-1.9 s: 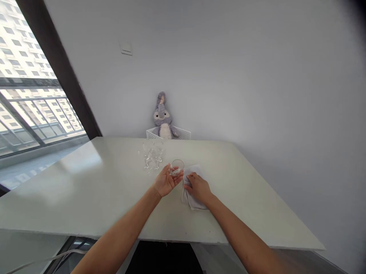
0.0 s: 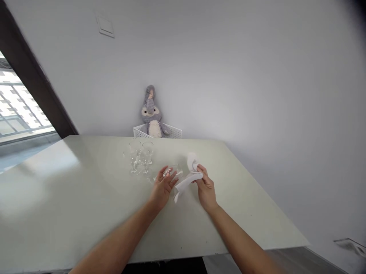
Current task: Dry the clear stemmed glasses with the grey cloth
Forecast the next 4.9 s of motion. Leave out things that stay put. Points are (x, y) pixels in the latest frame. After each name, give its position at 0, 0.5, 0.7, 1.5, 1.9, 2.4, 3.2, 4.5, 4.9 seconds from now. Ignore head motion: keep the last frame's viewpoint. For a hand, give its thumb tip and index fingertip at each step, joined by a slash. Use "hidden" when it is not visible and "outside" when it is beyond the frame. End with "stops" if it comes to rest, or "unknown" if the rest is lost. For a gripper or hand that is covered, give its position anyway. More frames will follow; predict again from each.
grey cloth: (189, 177) (184, 196) (180, 198) (178, 194) (178, 193) (181, 191) (182, 194) stops
clear stemmed glass: (170, 174) (171, 175) (176, 178) (176, 177) (176, 177) (176, 176) (177, 177) hidden (177, 184)
left hand: (169, 174)/(167, 168) (177, 181)/(173, 170) (181, 187)/(177, 173) unknown
right hand: (197, 177)/(193, 169) (186, 183)/(179, 178) (184, 185)/(180, 185) (184, 182)/(182, 184) (183, 181)/(181, 182) (183, 184)/(182, 179) (184, 184)/(180, 181) (180, 189)/(179, 191) (176, 196)/(177, 195)

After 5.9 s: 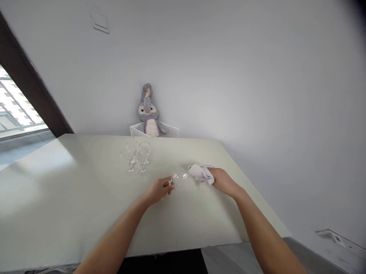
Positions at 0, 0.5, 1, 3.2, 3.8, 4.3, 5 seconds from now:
grey cloth: (201, 174) (176, 183) (174, 175) (147, 241) (174, 212) stops
clear stemmed glass: (180, 178) (179, 182) (174, 173) (156, 176) (164, 178) (204, 155) (211, 151)
left hand: (173, 187)/(176, 182) (176, 193)/(174, 195) (168, 182)/(169, 171) (164, 177)/(152, 165) (168, 180)/(157, 168) (171, 179)/(168, 169) (153, 171)/(152, 173)
right hand: (206, 180)/(202, 183) (178, 179)/(177, 182) (178, 177)/(172, 174) (151, 254)/(147, 255) (172, 182)/(171, 175) (201, 156)/(200, 157) (211, 158)/(213, 154)

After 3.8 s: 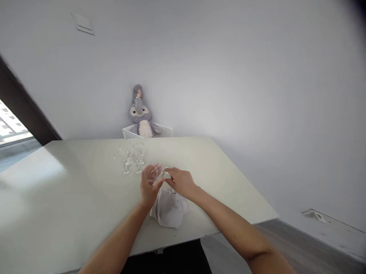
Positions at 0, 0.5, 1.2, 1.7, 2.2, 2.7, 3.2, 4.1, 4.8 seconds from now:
grey cloth: (170, 209) (170, 209) (170, 209) (166, 211) (167, 205) (174, 180) (170, 184) stops
clear stemmed glass: (158, 174) (197, 152) (203, 147) (202, 144) stops
clear stemmed glass: (136, 161) (136, 161) (136, 161) (137, 160) (145, 161) (161, 169) (164, 172) (165, 177) (166, 175)
left hand: (163, 178)/(152, 167) (166, 177)/(163, 168) (149, 171)/(148, 173) (142, 165)/(134, 163) (138, 166)/(146, 165) (158, 171)/(156, 166) (167, 179)/(167, 168) (163, 174)/(168, 172) (168, 178)/(168, 170)
right hand: (167, 179)/(166, 173) (195, 153)/(194, 154) (204, 154)/(206, 150) (160, 218)/(165, 208) (163, 200)/(166, 202) (183, 168)/(178, 170) (173, 176)/(169, 182) (168, 186)/(167, 187) (175, 176)/(171, 179)

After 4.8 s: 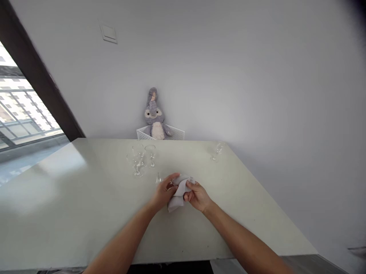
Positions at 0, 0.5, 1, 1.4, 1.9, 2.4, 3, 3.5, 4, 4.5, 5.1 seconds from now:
grey cloth: (180, 193) (179, 193) (181, 185) (181, 188) (182, 176) (188, 182) (181, 180) (186, 185) (179, 200) (181, 184) (176, 212)
clear stemmed glass: (176, 182) (177, 179) (178, 179) (180, 182) (176, 177) (187, 188) (183, 177) (184, 170) (170, 180) (166, 179) (166, 184)
left hand: (177, 185)/(178, 175) (176, 184)/(178, 175) (166, 177)/(170, 174) (174, 187)/(174, 182) (165, 182)/(164, 181) (180, 192)/(179, 184) (178, 192)/(178, 175) (181, 188)/(182, 179) (175, 184)/(176, 176) (172, 178)/(166, 173) (176, 186)/(164, 173)
right hand: (186, 183)/(181, 186) (184, 184)/(181, 186) (182, 190)/(180, 191) (185, 191)/(180, 190) (183, 192)/(179, 180) (191, 174)/(186, 179) (181, 185)/(178, 177) (185, 180)/(183, 180) (179, 191)/(176, 194) (184, 188)/(182, 186) (173, 195)/(171, 198)

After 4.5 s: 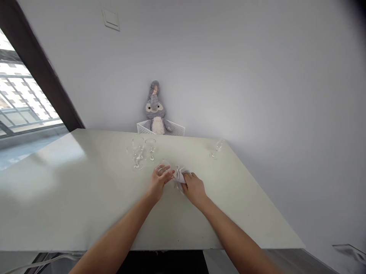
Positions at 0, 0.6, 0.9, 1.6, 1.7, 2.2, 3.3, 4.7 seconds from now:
grey cloth: (180, 178) (174, 203) (172, 213) (172, 213) (172, 213) (172, 213) (175, 215) (180, 176)
clear stemmed glass: (165, 171) (166, 175) (167, 176) (218, 154) (222, 154) (228, 154) (224, 153) (224, 153)
clear stemmed glass: (151, 149) (151, 149) (151, 149) (151, 149) (151, 149) (151, 149) (151, 149) (173, 166)
left hand: (171, 171)/(165, 166) (174, 179)/(164, 166) (175, 181)/(163, 166) (179, 180)/(177, 167) (179, 179)/(177, 167) (178, 178)/(176, 167) (157, 168)/(148, 162) (177, 169)/(172, 161)
right hand: (183, 182)/(180, 180) (171, 188)/(169, 191) (182, 181)/(178, 177) (213, 160)/(213, 160) (217, 160)/(217, 160) (224, 159)/(224, 159) (174, 191)/(178, 193) (181, 177)/(178, 169)

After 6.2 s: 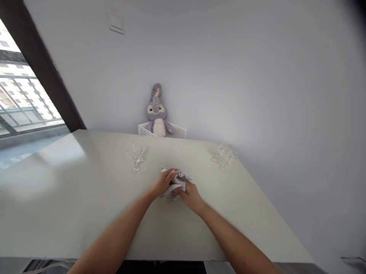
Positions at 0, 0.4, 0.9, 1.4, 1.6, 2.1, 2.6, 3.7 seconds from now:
grey cloth: (177, 186) (177, 188) (176, 189) (177, 190) (177, 186) (187, 184) (181, 171) (179, 183)
clear stemmed glass: (176, 176) (177, 174) (176, 174) (176, 175) (180, 177) (184, 175) (180, 175) (172, 171)
left hand: (176, 174)/(180, 170) (178, 177)/(179, 166) (177, 177)/(179, 165) (178, 178)/(180, 167) (176, 174)/(180, 169) (175, 177)/(177, 176) (178, 181)/(176, 182) (180, 175)/(175, 165)
right hand: (176, 187)/(176, 189) (180, 185)/(177, 185) (182, 182)/(178, 182) (183, 180)/(178, 179) (179, 187)/(177, 187) (190, 180)/(188, 183) (181, 184)/(177, 174) (180, 182)/(179, 181)

